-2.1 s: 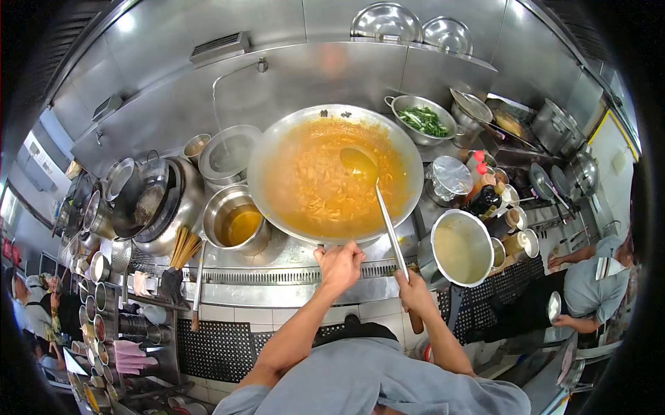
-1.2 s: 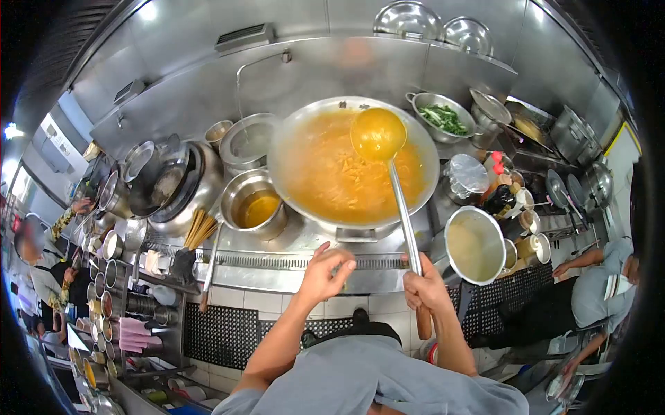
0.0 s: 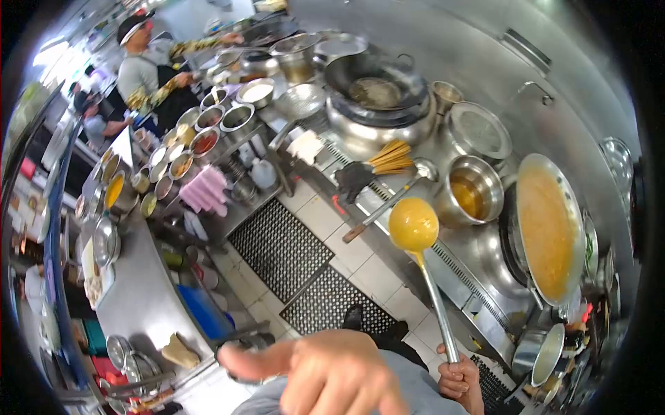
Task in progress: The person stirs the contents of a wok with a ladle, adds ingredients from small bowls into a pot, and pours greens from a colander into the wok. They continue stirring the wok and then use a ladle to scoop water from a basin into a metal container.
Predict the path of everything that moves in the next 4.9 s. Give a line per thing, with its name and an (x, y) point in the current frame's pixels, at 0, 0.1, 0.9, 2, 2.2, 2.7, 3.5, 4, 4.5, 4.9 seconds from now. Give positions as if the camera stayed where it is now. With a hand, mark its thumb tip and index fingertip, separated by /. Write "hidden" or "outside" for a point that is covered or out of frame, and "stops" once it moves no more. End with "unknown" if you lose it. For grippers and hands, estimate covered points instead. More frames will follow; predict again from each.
long steel ladle with wooden handle: (428, 278) (423, 274) (446, 250) (554, 197) (552, 190) (539, 173) (575, 272) (584, 262) (580, 263) (574, 245)
left hand: (228, 345)/(309, 392) (173, 410)/outside (340, 323)/(330, 316) (465, 131)/(461, 131) (469, 131)/(474, 130) (468, 125)/(468, 122) (446, 229)/(439, 231) (478, 286)/(476, 283) (489, 297)/(489, 293) (508, 308)/(506, 305)
right hand: (454, 365)/(442, 352) (451, 362)/(440, 348) (460, 350)/(450, 334) (546, 280)/(543, 262) (543, 254)/(538, 243) (535, 217)/(525, 209) (562, 299)/(567, 294) (574, 298)/(575, 285) (574, 302)/(573, 285) (569, 269)/(569, 258)

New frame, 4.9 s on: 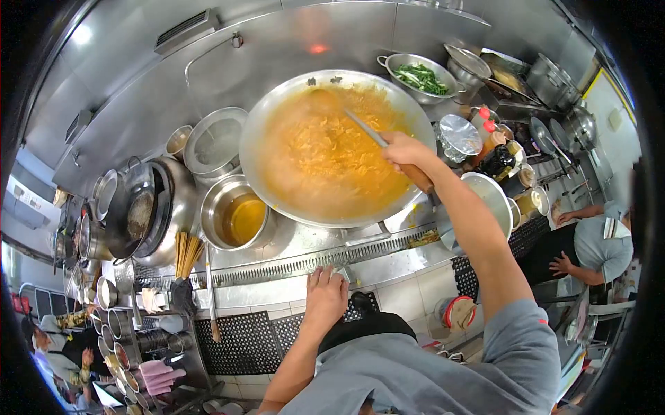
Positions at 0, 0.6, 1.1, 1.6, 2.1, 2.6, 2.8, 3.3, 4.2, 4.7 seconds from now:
long steel ladle with wooden handle: (366, 128) (428, 174) (429, 199) (417, 141) (387, 189) (412, 142) (409, 185) (427, 187) (460, 132) (471, 132)
small metal seasoning spoon: hidden hidden hidden hidden hidden hidden hidden (575, 180) (539, 156) (555, 150)
left hand: (344, 282)/(341, 280) (349, 287)/(347, 282) (382, 241)/(370, 237) (369, 243)/(359, 241) (376, 242)/(365, 238) (375, 241)/(361, 239) (378, 245)/(364, 242) (433, 226)/(430, 225) (465, 156)/(463, 154) (488, 156)/(482, 156)
right hand: (387, 155)/(378, 142) (505, 231)/(481, 196) (493, 239)/(467, 209) (441, 179)/(433, 155) (426, 231)/(410, 196) (445, 224)/(446, 185) (429, 246)/(433, 211) (431, 260)/(416, 234) (544, 152)/(541, 159) (549, 162)/(546, 161)

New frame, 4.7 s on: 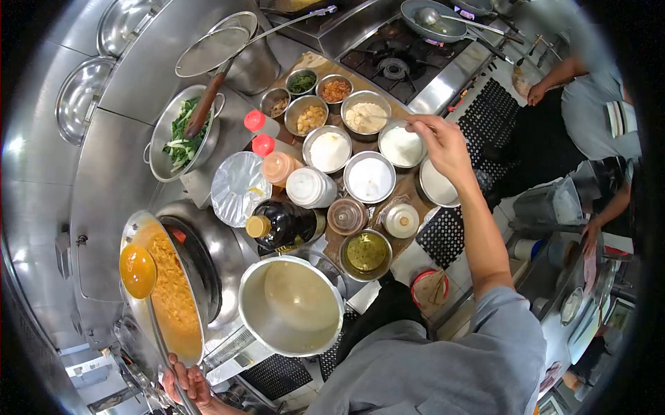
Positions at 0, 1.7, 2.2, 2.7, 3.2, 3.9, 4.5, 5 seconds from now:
long steel ladle with wooden handle: (156, 327) (165, 329) (165, 336) (174, 335) (176, 337) (169, 339) (170, 361) (169, 342)
small metal seasoning spoon: (391, 119) (417, 139) (130, 223) (333, 134) (343, 140) (131, 203) hidden hidden
left hand: (164, 369)/(170, 356) (171, 365)/(180, 358) (177, 364)/(183, 352) (181, 373)/(185, 360) (184, 374)/(188, 361) (181, 365)/(187, 358) (186, 376)/(193, 376) (226, 392)/(228, 382)
right hand: (413, 125)/(409, 120) (463, 133)/(454, 132) (143, 180)/(147, 172) (365, 114)/(363, 115) (365, 126)/(363, 129) (148, 158)/(160, 148) (270, 244)/(270, 220) (206, 363)/(196, 344)

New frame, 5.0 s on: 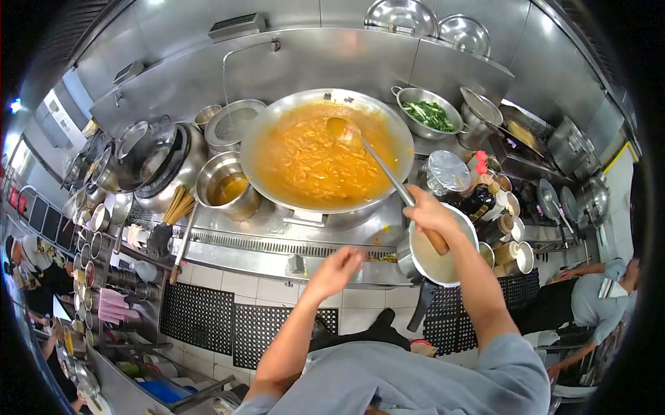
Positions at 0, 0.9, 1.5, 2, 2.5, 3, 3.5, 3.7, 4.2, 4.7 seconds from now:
long steel ladle with wooden handle: (382, 166) (367, 155) (371, 165) (312, 184) (328, 169) (351, 151) (316, 161) (328, 179) (389, 202) (358, 171)
left hand: (362, 255)/(362, 251) (301, 235)/(298, 227) (314, 227)/(308, 224) (313, 229)/(307, 225) (314, 228)/(307, 223) (313, 227)/(306, 223) stops
right hand: (408, 209)/(405, 193) (377, 174)/(374, 165) (386, 207)/(388, 197) (324, 213)/(310, 210) (333, 197)/(325, 194) (361, 185)/(361, 178) (340, 187)/(332, 166) (371, 208)/(352, 181) (450, 257)/(428, 213) (393, 208)/(385, 181)

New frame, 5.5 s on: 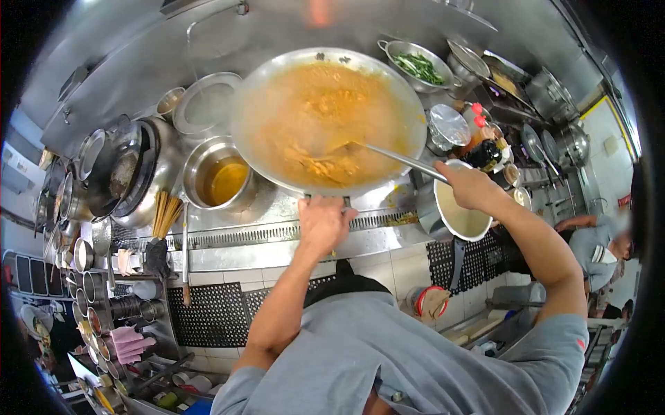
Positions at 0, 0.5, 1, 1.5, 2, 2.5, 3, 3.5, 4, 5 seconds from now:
long steel ladle with wooden handle: (395, 157) (400, 136) (392, 147) (292, 19) (180, 106) (196, 104) (205, 93) (210, 82) (192, 82) (192, 90)
left hand: (353, 211)/(340, 210) (356, 208)/(342, 209) (356, 211)/(345, 209) (255, 310)/(250, 310) (237, 361)/(239, 364) (210, 349)/(215, 349) (281, 373)/(280, 370) (229, 365)/(235, 366) (247, 359)/(252, 361) (238, 342)/(242, 345)
right hand: (452, 186)/(431, 160) (418, 208)/(424, 194) (411, 207)/(412, 193) (302, 38)/(305, 42) (189, 98)/(190, 105) (216, 92)/(216, 95) (212, 74)/(212, 82) (221, 63)/(223, 65) (195, 74)/(201, 76) (200, 77)/(208, 78)

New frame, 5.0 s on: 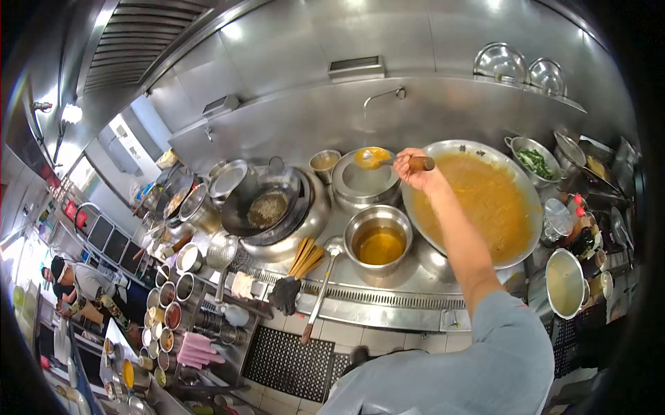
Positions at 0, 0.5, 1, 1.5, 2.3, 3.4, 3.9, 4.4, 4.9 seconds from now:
long steel ladle with wooden handle: (392, 161) (492, 175) (523, 206) (510, 234) (498, 212) (560, 252) (519, 247) (520, 227) (523, 205)
left hand: (331, 390)/(334, 394) (339, 383)/(339, 386) (335, 381)/(338, 383) (335, 404)/(335, 409) (361, 412)/(360, 414) (368, 392)/(370, 392) (545, 397)/(545, 391) (527, 370)/(524, 366) (522, 366)/(519, 363)
right hand: (400, 152)/(407, 155) (500, 191)/(495, 191) (527, 234)/(525, 226) (520, 263)/(516, 256) (513, 238)/(504, 223) (591, 291)/(581, 261) (535, 283)/(535, 258) (521, 248)/(520, 244) (526, 234)/(520, 224)

